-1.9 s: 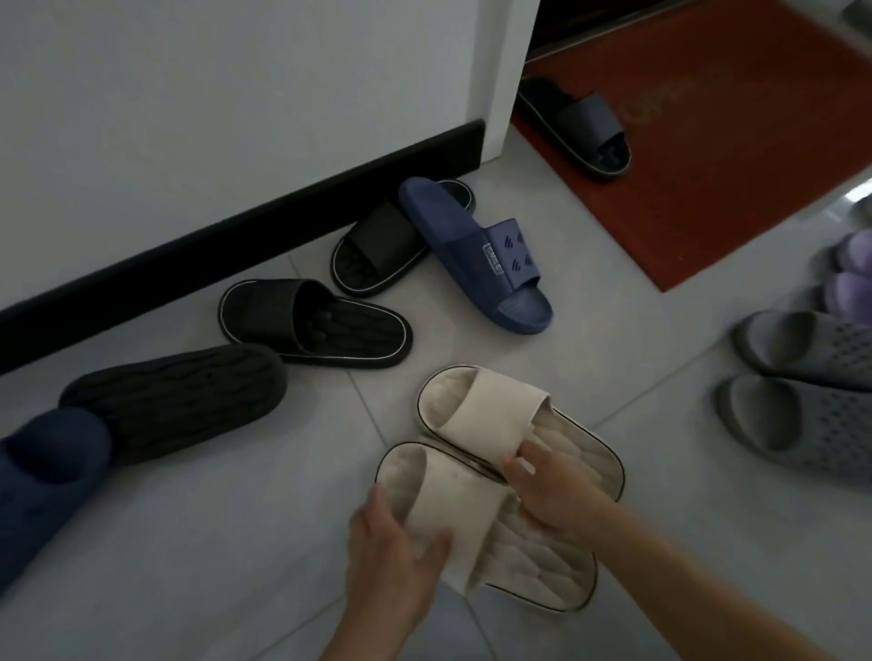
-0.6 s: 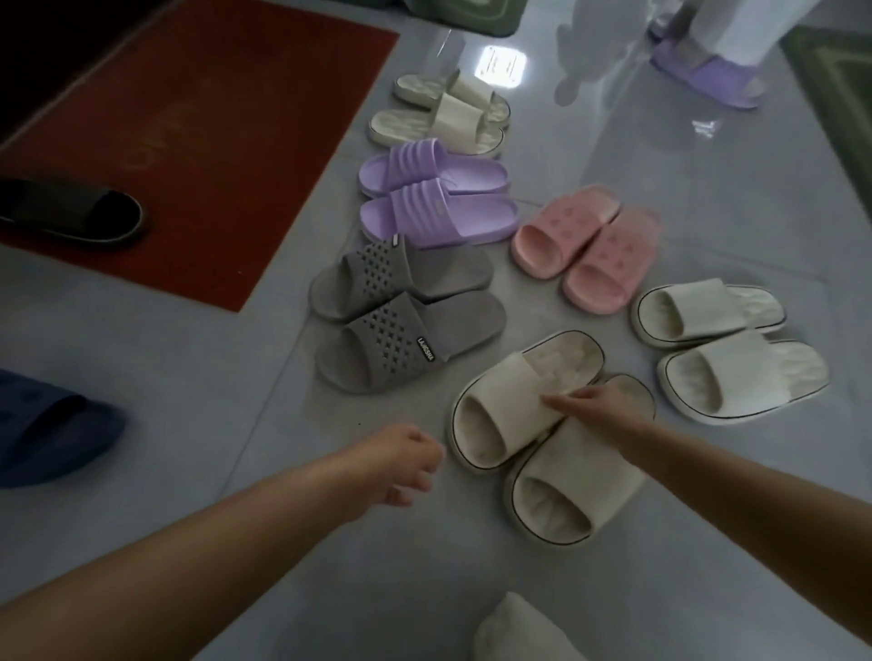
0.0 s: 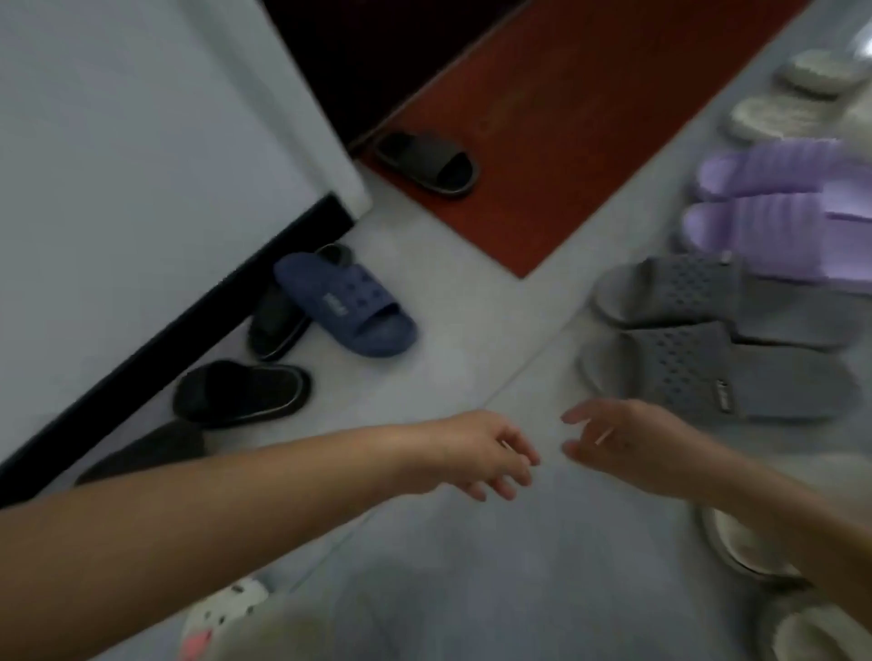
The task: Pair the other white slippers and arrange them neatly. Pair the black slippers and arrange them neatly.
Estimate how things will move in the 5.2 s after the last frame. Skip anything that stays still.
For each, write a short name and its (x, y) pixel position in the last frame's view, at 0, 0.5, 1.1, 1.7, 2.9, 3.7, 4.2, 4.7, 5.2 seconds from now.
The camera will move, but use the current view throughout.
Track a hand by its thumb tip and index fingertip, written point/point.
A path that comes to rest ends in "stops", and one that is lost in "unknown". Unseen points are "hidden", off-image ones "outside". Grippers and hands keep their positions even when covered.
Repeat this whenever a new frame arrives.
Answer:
black slipper with white trim: (147, 454) (147, 454) (161, 472) (219, 460) (197, 511) (214, 493) (215, 488) (210, 491) (190, 495)
black slipper with white trim: (243, 393) (243, 393) (243, 393) (243, 393) (245, 425) (274, 443) (259, 423) stops
black slipper with white trim: (283, 316) (283, 316) (283, 316) (283, 316) (283, 316) (283, 316) (283, 316) (286, 300) (179, 363)
left hand: (524, 463)/(541, 460) (222, 474)/(234, 465) (150, 463)/(144, 446) (183, 482)/(181, 474) (192, 414)/(187, 398) (206, 483)/(187, 442) (204, 481)/(191, 435) (213, 468)/(194, 436) (191, 410)/(181, 396)
right hand: (555, 446)/(557, 420) (277, 443)/(286, 439) (210, 404)/(238, 414) (237, 410)/(242, 415) (186, 516)/(205, 514) (269, 417)/(267, 391) (309, 350)/(316, 332) (303, 317)/(317, 286) (197, 338)/(197, 336)

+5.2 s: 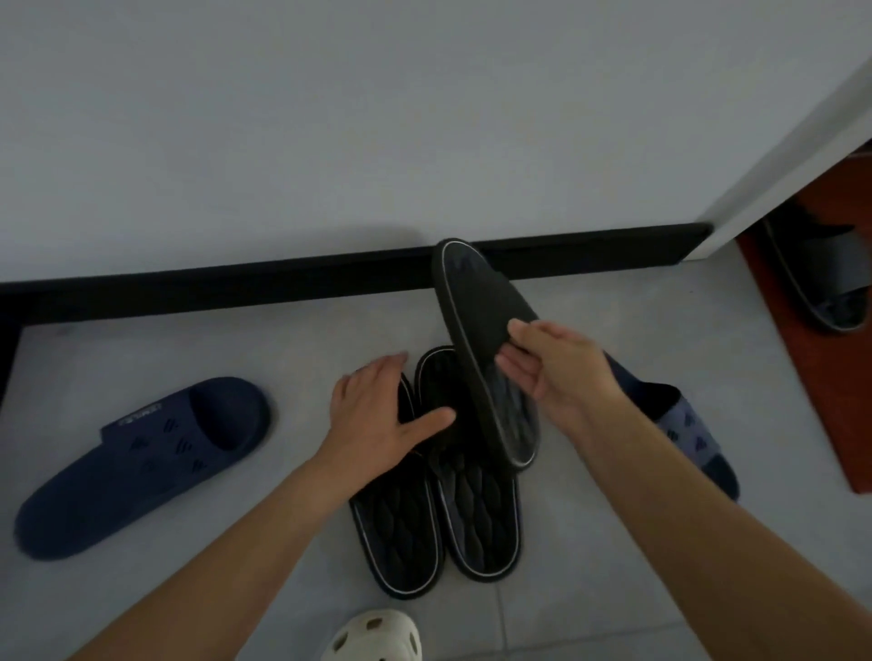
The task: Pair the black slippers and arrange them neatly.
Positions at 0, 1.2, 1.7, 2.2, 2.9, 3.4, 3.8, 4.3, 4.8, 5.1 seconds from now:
black slipper with white trim: (395, 504) (389, 479) (618, 527) (692, 654) outside outside outside outside outside outside
black slipper with white trim: (486, 354) (476, 456) (796, 614) outside outside outside outside hidden outside outside
left hand: (453, 410)/(404, 347) (387, 465)/(382, 381) (623, 523)/(643, 409) (714, 656)/(751, 569) outside/(711, 579) outside/(719, 580) outside outside outside outside
right hand: (508, 327)/(514, 329) (514, 433)/(517, 404) (812, 582)/(809, 527) outside outside/(744, 608) outside outside outside outside outside

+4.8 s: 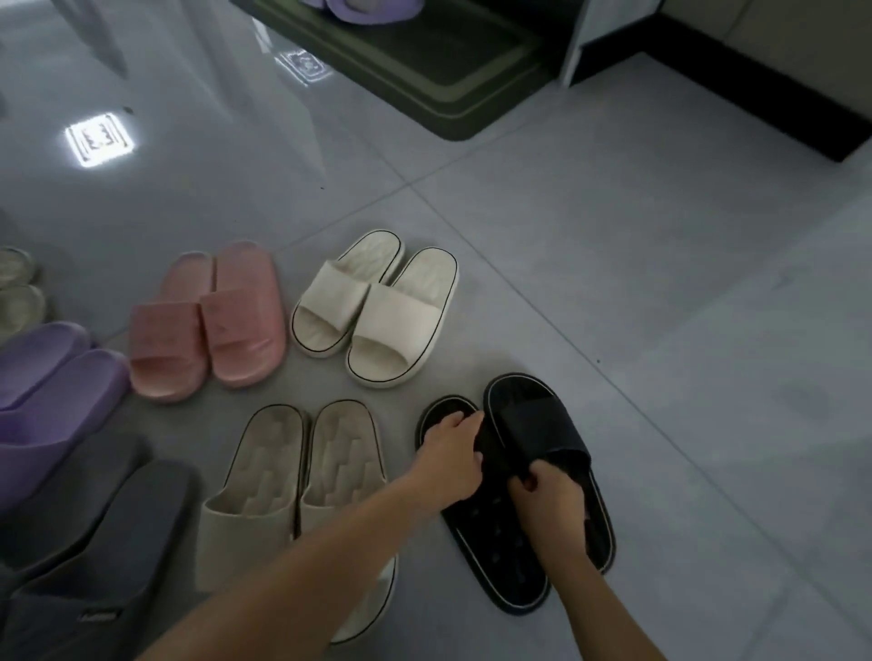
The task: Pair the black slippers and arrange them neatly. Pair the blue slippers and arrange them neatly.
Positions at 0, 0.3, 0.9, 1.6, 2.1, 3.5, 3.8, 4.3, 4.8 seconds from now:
black slipper with white trim: (484, 511) (457, 482) hidden hidden hidden hidden hidden hidden hidden
black slipper with white trim: (549, 457) (531, 461) hidden hidden hidden hidden hidden hidden hidden
left hand: (478, 450)/(477, 405) (380, 476)/(391, 440) outside unknown
right hand: (516, 477)/(531, 496) (445, 508)/(457, 505) outside outside outside outside outside outside outside

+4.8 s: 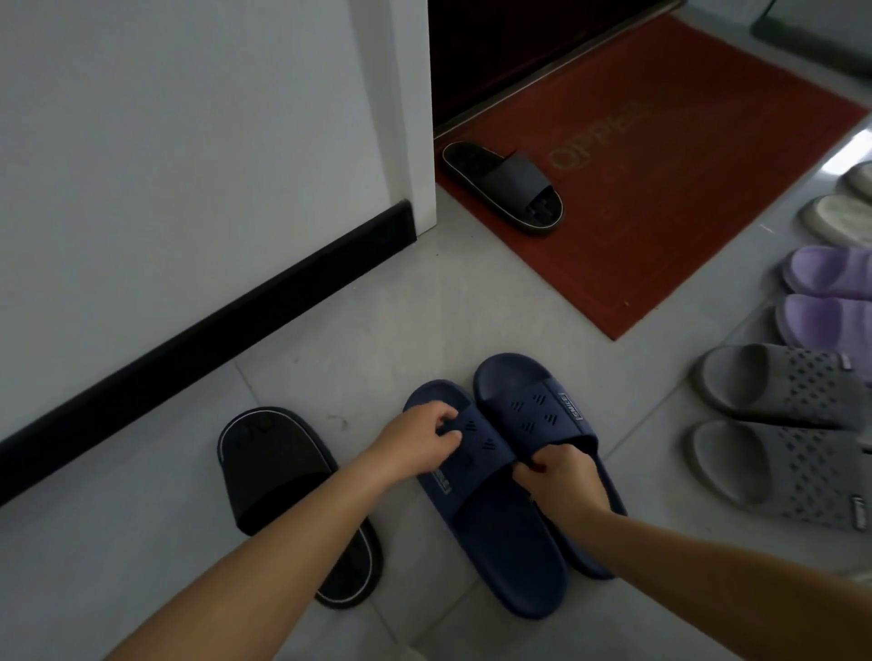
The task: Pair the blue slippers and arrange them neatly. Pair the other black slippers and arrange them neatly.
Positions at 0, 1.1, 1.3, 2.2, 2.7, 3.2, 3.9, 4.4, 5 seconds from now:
black slipper with white trim: (289, 491) (452, 403) (516, 400) (626, 288) (602, 291) (586, 289) (600, 282) (594, 273) (606, 294)
black slipper with white trim: (501, 185) (501, 185) (501, 185) (501, 185) (559, 191) (608, 249) (628, 236) (627, 225) (631, 250)
blue slipper: (484, 497) (640, 628) (658, 624) hidden hidden hidden hidden hidden hidden
blue slipper: (548, 450) (639, 516) (644, 515) hidden hidden hidden hidden hidden hidden
left hand: (461, 431)/(457, 409) (440, 387)/(472, 318) (507, 382)/(554, 319) (573, 242)/(585, 174) (579, 172)/(558, 172) (621, 241)/(617, 249) (631, 256)/(626, 268) (627, 248)/(625, 260) (609, 258)/(613, 269)
right hand: (514, 465)/(540, 485) (654, 569)/(675, 578) (666, 569)/(671, 569) (636, 287)/(654, 308) (633, 299)/(622, 304) (614, 295)/(604, 299) (645, 296)/(641, 308) (642, 288)/(661, 277) (651, 308)/(673, 300)

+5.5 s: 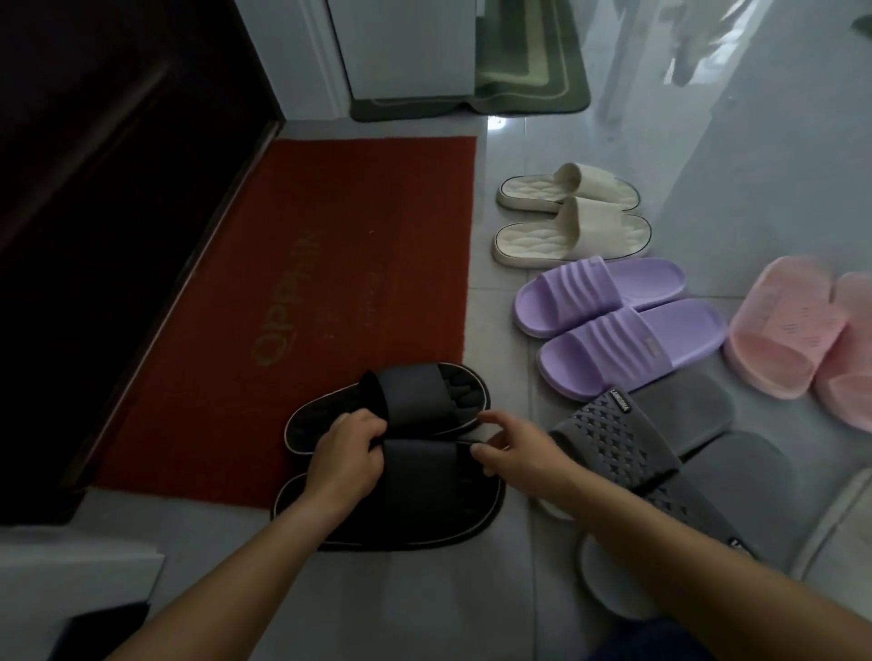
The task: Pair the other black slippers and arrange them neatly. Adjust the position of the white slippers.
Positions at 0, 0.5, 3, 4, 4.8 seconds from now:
black slipper with white trim: (395, 495) (513, 346) (553, 143) stops
black slipper with white trim: (388, 406) (494, 235) (546, 116) stops
pair of white quilted slippers: (572, 217) (572, 217) (572, 217) (575, 159) (570, 160)
left hand: (371, 441)/(384, 446) (475, 264)/(480, 280) (561, 171)/(555, 167) (573, 203)/(570, 210) (568, 187)/(567, 188)
right hand: (469, 446)/(472, 413) (635, 353)/(606, 308) (564, 259)/(589, 231) (575, 216)/(627, 217) (594, 196)/(625, 206)

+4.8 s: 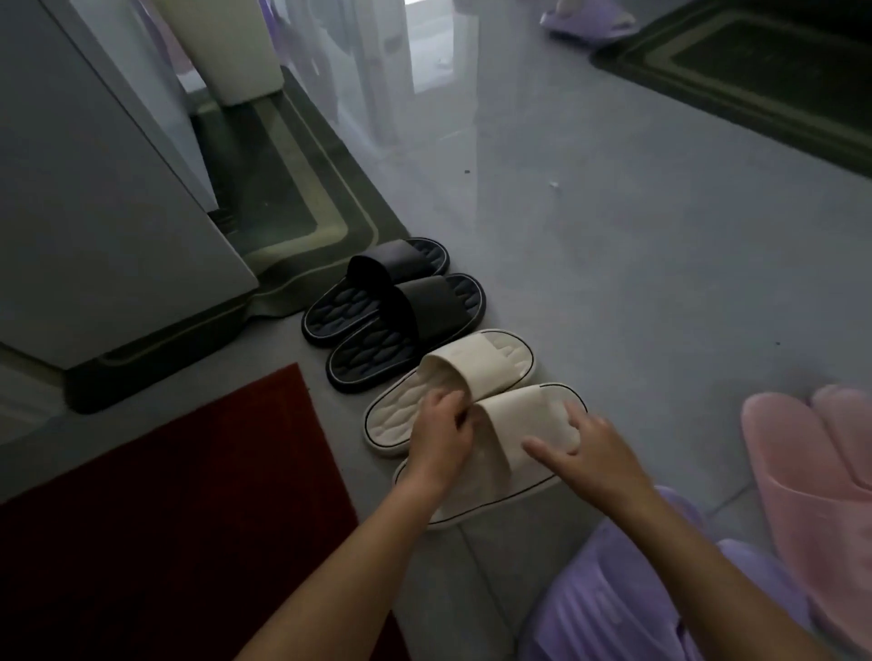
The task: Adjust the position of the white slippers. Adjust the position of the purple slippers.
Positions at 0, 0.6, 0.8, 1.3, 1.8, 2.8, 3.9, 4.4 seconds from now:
pair of purple slippers: (654, 593) outside outside outside (593, 620) (603, 607) (625, 628) outside
left hand: (468, 413)/(464, 404) outside/(672, 612) outside/(698, 653) (695, 658)/outside (622, 620)/(628, 620) (619, 583)/(622, 577) (597, 593)/(587, 577) outside
right hand: (524, 443)/(557, 416) outside/(676, 627) outside/(712, 660) (795, 594)/(790, 566) (709, 611)/(724, 586) (735, 619)/(725, 556) outside/(746, 614) outside

